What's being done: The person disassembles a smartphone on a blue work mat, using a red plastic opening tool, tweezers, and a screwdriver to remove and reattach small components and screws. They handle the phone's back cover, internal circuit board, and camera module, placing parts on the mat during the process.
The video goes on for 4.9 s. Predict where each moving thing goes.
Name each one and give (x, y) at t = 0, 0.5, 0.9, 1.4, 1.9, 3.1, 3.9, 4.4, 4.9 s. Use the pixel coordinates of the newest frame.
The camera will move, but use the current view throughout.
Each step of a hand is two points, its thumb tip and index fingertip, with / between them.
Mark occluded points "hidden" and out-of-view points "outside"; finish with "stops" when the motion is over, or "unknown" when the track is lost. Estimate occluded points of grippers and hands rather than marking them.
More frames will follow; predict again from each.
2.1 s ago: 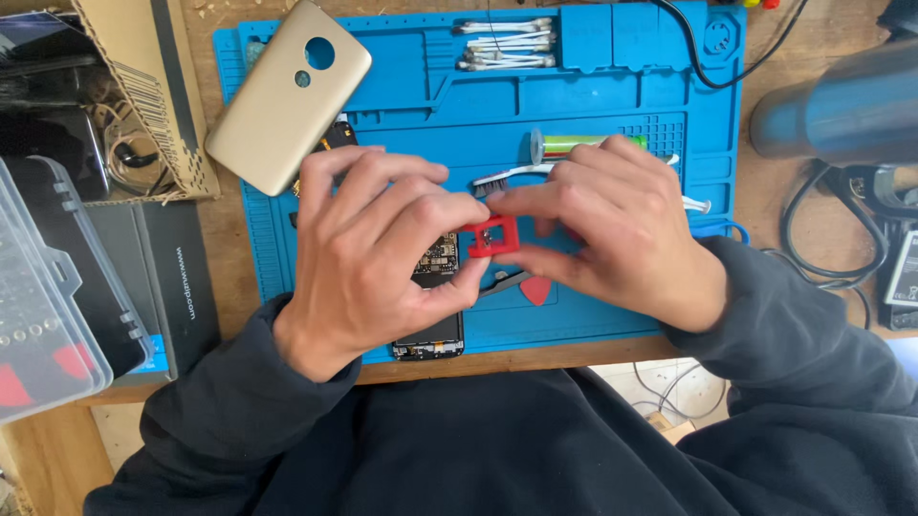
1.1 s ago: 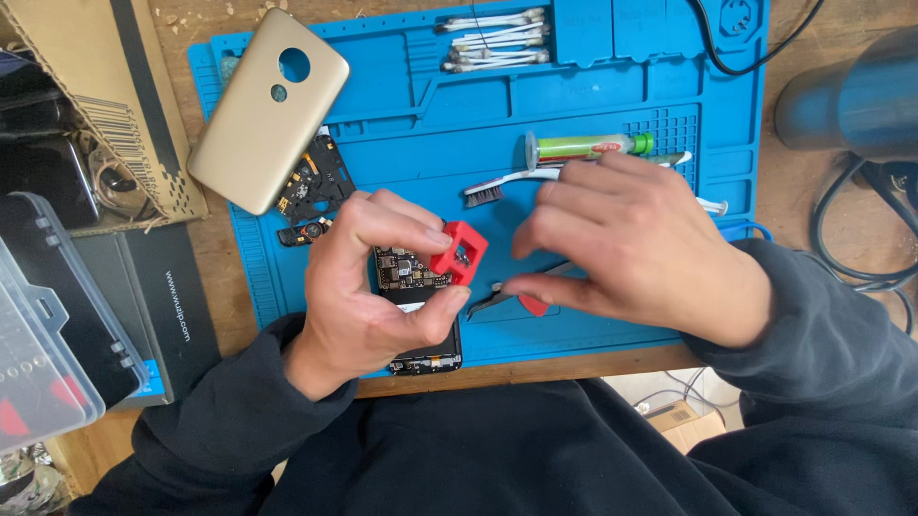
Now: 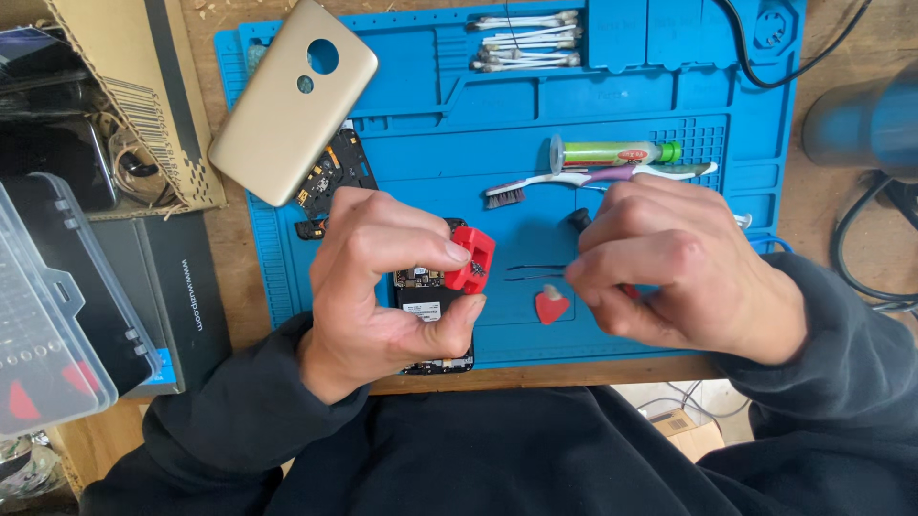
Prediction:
red plastic magnetizer block: (470, 259) (489, 269) (502, 290) (470, 277) (479, 290) (447, 200) (456, 177) stops
black curved tweezers: (562, 272) (582, 268) (582, 270) (574, 263) (543, 268) (569, 274) (531, 316) (538, 313) (536, 292)
red and grey screwdriver: (584, 231) (584, 231) (584, 231) (584, 231) (584, 231) (584, 231) (584, 231) (584, 231) (603, 202)
tiny screw: hidden hidden hidden hidden hidden (542, 260) (507, 310) hidden hidden
left hand: (484, 289)/(448, 255) (493, 307)/(472, 261) (514, 318)/(489, 268) (490, 267)/(475, 247) (495, 280)/(496, 253) (462, 204)/(456, 170) (496, 326)/(510, 292) (457, 289)/(468, 282) (355, 292)/(361, 297)
right hand: (577, 294)/(574, 285) (526, 311)/(527, 229) (525, 316)/(516, 248) (561, 284)/(542, 240) (556, 279)/(540, 246) (581, 287)/(566, 291) (548, 324)/(532, 328) (537, 332)/(545, 336) (539, 314)/(546, 279)

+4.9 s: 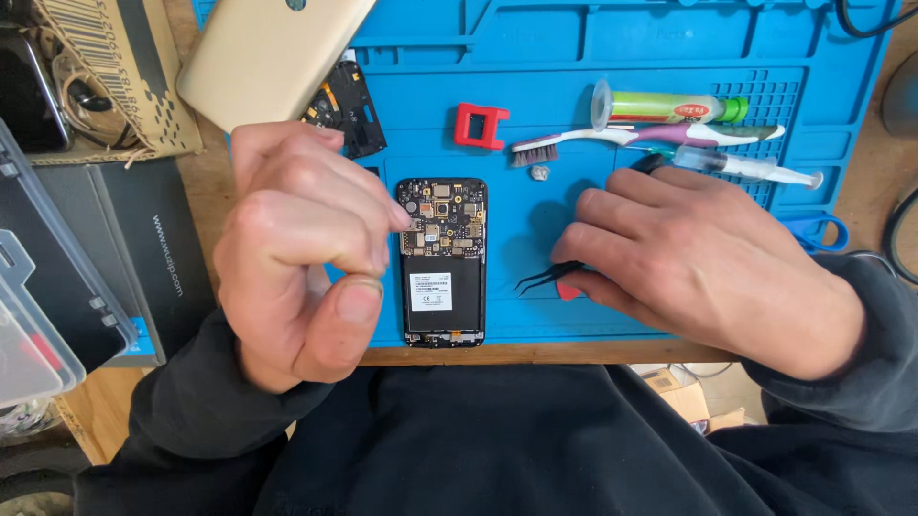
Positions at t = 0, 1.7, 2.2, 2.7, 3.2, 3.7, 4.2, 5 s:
black curved tweezers: (565, 269) (582, 240) stops
red and grey screwdriver: (648, 166) hidden hidden (626, 245) (575, 259) (578, 261) (604, 244) (595, 272)
tiny screw: hidden hidden hidden (389, 256) (395, 276) (406, 280) (403, 282) (398, 285)
left hand: (364, 276)/(369, 275) (279, 283)/(293, 278) (272, 254)/(294, 246) (377, 271)/(358, 251) (400, 281)/(373, 272) (397, 291)/(383, 276) (356, 279)/(342, 259) (388, 299)/(376, 279)

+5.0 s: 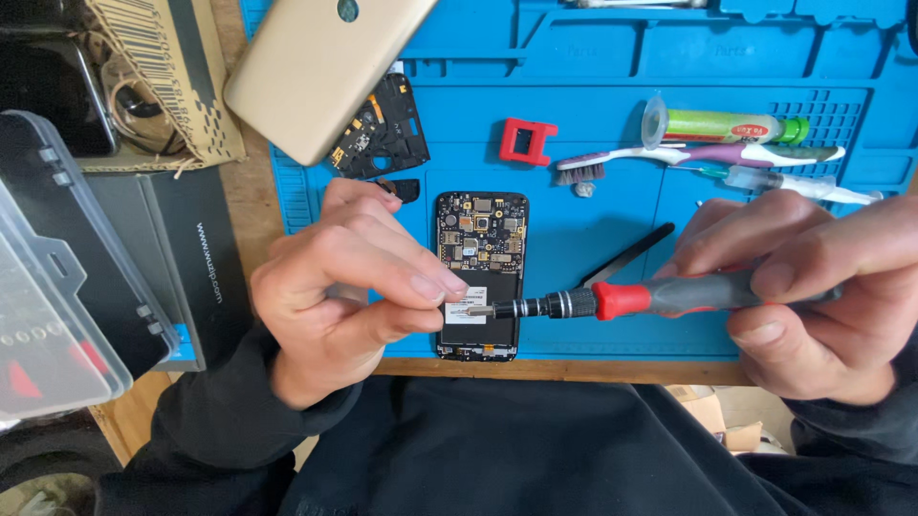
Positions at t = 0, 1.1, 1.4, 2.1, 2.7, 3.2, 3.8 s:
red and grey screwdriver: (641, 298) (624, 326) (622, 322) (623, 323) (615, 336) (617, 348) (631, 347)
tiny screw: (443, 307) (455, 292) (456, 287) (455, 285) (453, 284) (457, 304) (459, 306)
left hand: (434, 321)/(422, 299) (426, 294)/(443, 280) (426, 288)/(444, 277) (429, 286)/(441, 275) (435, 288)/(436, 272) (438, 314)/(440, 288) (441, 313)/(447, 288)
right hand: (754, 324)/(773, 279) (676, 379)/(723, 368) (674, 373)/(706, 348) (667, 372)/(709, 355) (642, 393)/(742, 395) (643, 384)/(699, 400) (686, 383)/(738, 401)

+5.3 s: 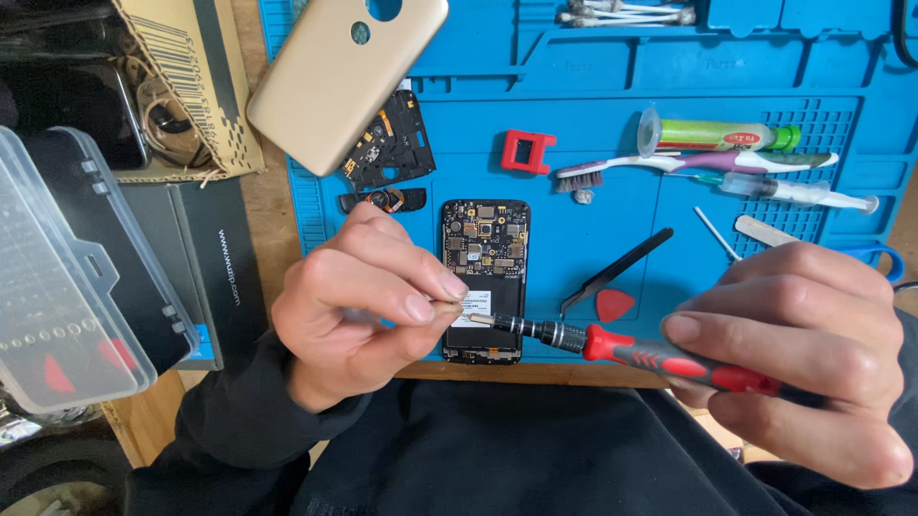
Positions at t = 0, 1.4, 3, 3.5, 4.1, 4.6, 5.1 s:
red and grey screwdriver: (625, 350) (628, 349) hidden hidden (863, 405) (805, 339) (855, 348)
tiny screw: (462, 311) (468, 309) hidden hidden (671, 341) (624, 287) (651, 288)
left hand: (453, 312)/(412, 312) (457, 311)/(401, 280) (470, 335)/(471, 317) (514, 318)/(521, 279) (516, 376)/(491, 368) (518, 382)/(483, 384) (514, 365)/(483, 375)

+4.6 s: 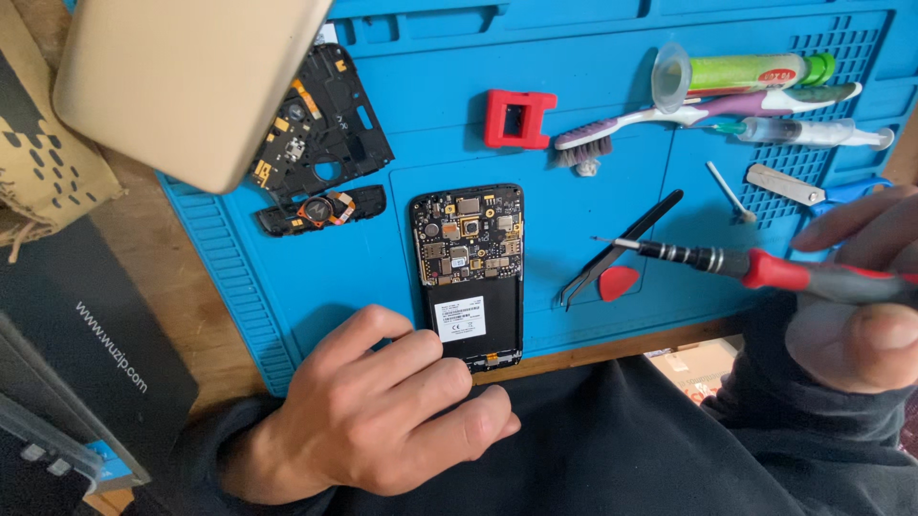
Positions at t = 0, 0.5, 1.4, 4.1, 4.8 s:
red and grey screwdriver: (792, 275) (824, 270) (714, 314) hidden (623, 429)
tiny screw: (597, 238) (617, 229) (549, 262) hidden hidden
left hand: (520, 405)/(474, 408) (509, 380)/(471, 393) (491, 342)/(480, 345) (521, 355)/(505, 349) (599, 363)/(548, 321)
right hand: (881, 324)/(845, 293) (910, 319)/(840, 279) (764, 386)/(809, 380) unknown

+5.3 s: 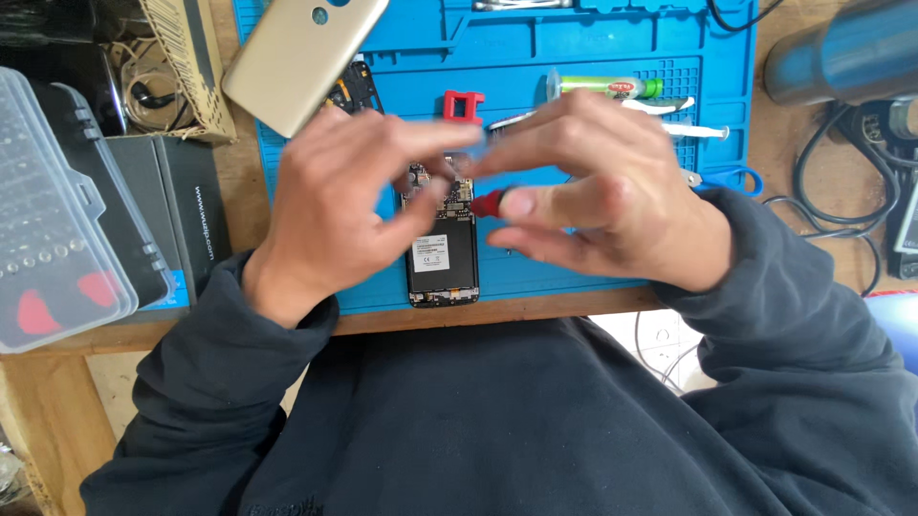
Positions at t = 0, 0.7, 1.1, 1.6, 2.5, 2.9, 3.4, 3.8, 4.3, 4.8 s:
red and grey screwdriver: (492, 204) (492, 202) (493, 212) (488, 205) (486, 209) (488, 212) (489, 201) (487, 194) (506, 186) (495, 198)
left hand: (448, 174)/(469, 142) (364, 147)/(350, 99) (375, 148)/(376, 114) (391, 155)/(397, 135) (406, 157)/(419, 152) (413, 156)/(425, 160) (419, 160)/(433, 161) (421, 161)/(431, 162) (429, 167)/(436, 165) (508, 207)/(476, 192)
right hand: (501, 240)/(501, 211) (493, 228)/(511, 195) (484, 238)/(499, 213) (495, 234)/(502, 212) (496, 231)/(494, 209) (486, 235)/(498, 215) (502, 227)/(498, 211) (491, 214)/(499, 185) (483, 217)/(521, 172) (516, 242)/(507, 200)

